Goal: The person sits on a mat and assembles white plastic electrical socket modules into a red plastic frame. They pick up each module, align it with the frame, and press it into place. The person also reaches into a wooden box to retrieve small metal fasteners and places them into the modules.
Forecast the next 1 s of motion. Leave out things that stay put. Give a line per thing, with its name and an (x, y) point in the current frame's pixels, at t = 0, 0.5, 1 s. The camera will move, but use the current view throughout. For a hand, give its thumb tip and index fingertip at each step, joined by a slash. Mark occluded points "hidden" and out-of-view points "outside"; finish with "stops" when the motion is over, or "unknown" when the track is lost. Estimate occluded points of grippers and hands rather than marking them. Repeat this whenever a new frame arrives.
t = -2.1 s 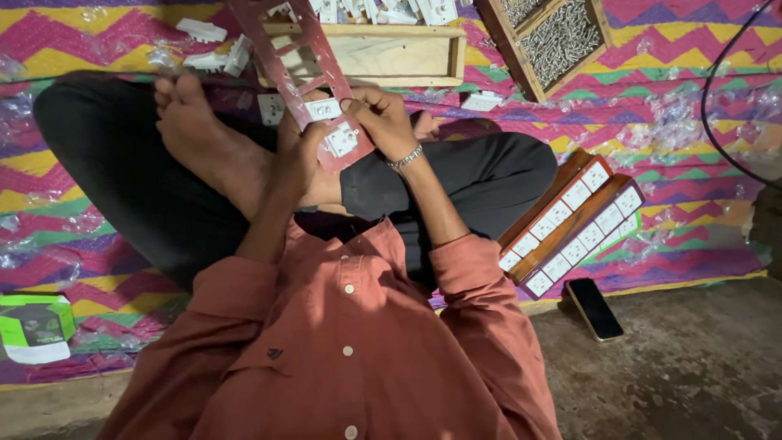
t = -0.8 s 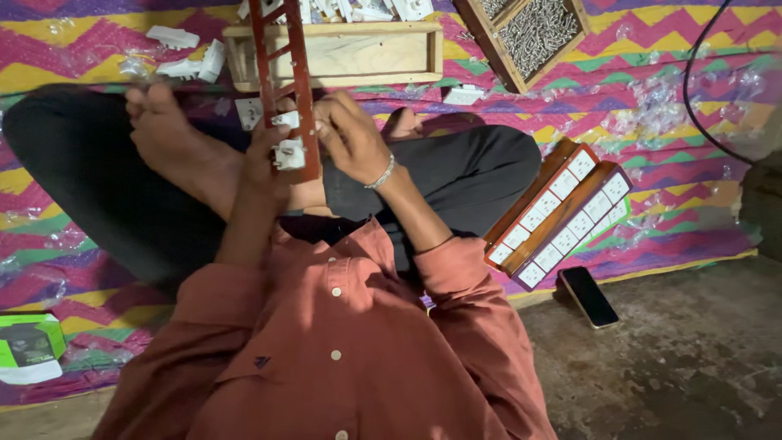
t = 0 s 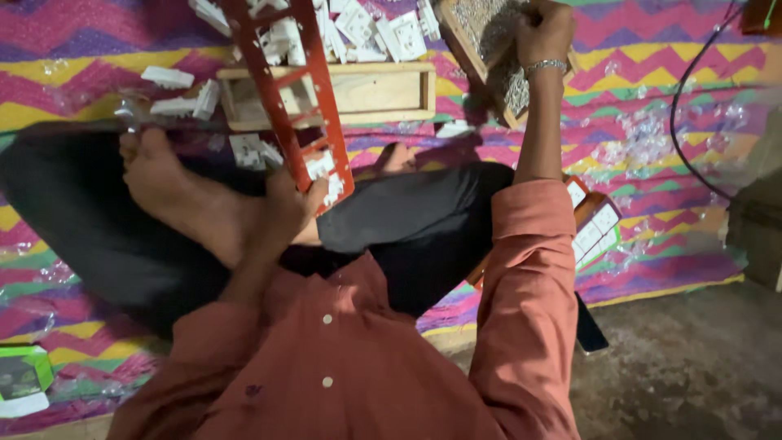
red plastic frame with white socket modules: (290, 88) (300, 0) (307, 12)
left hand: (322, 180)/(319, 156) (347, 110)/(338, 85) (349, 117)/(342, 92)
right hand: (520, 8)/outside outside outside

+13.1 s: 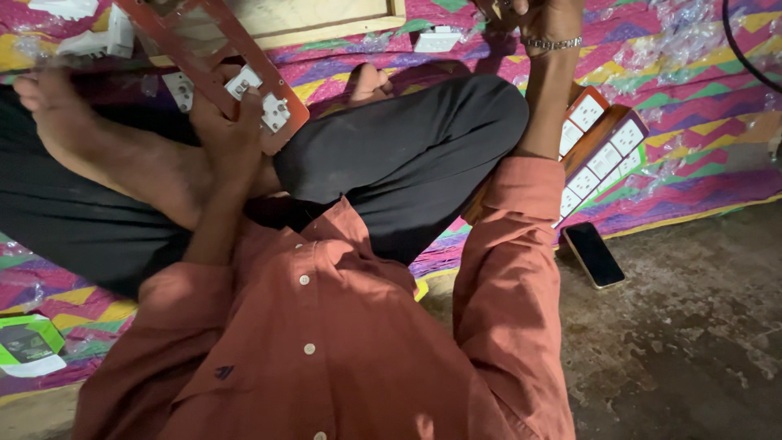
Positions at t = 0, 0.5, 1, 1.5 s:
red plastic frame with white socket modules: (214, 51) (215, 51) (212, 63) (185, 57)
left hand: (251, 93)/(239, 76) (251, 91)/(238, 73) (251, 104)/(237, 85) (232, 105)/(217, 84)

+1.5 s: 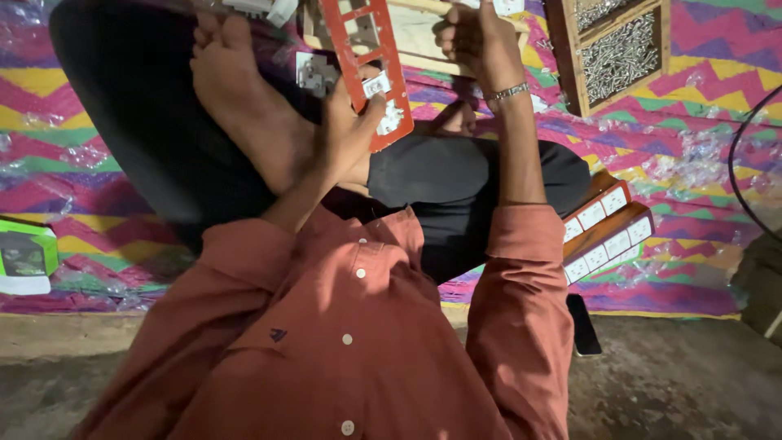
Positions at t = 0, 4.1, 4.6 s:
red plastic frame with white socket modules: (363, 46) (357, 71) (356, 71)
left hand: (380, 98)/(376, 77) (373, 124)/(372, 104) (372, 123)/(371, 105)

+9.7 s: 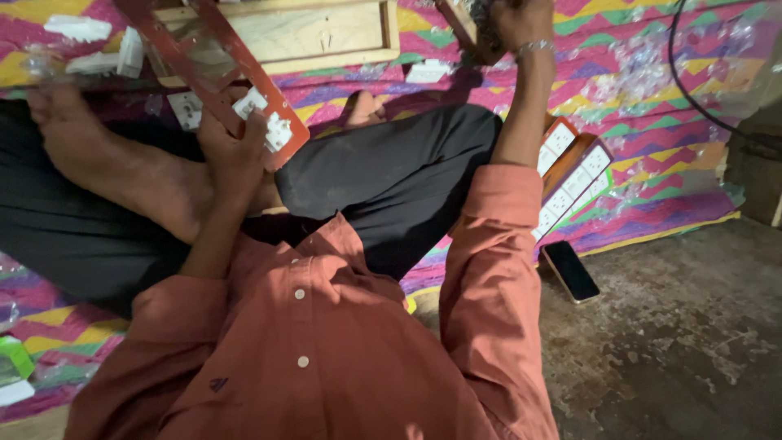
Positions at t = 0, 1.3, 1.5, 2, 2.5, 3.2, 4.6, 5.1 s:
red plastic frame with white socket modules: (208, 64) (190, 33) (186, 36) (186, 44) (186, 40) (182, 43) (192, 41) (184, 42)
right hand: (495, 2)/outside outside outside outside outside outside outside (488, 24)/outside

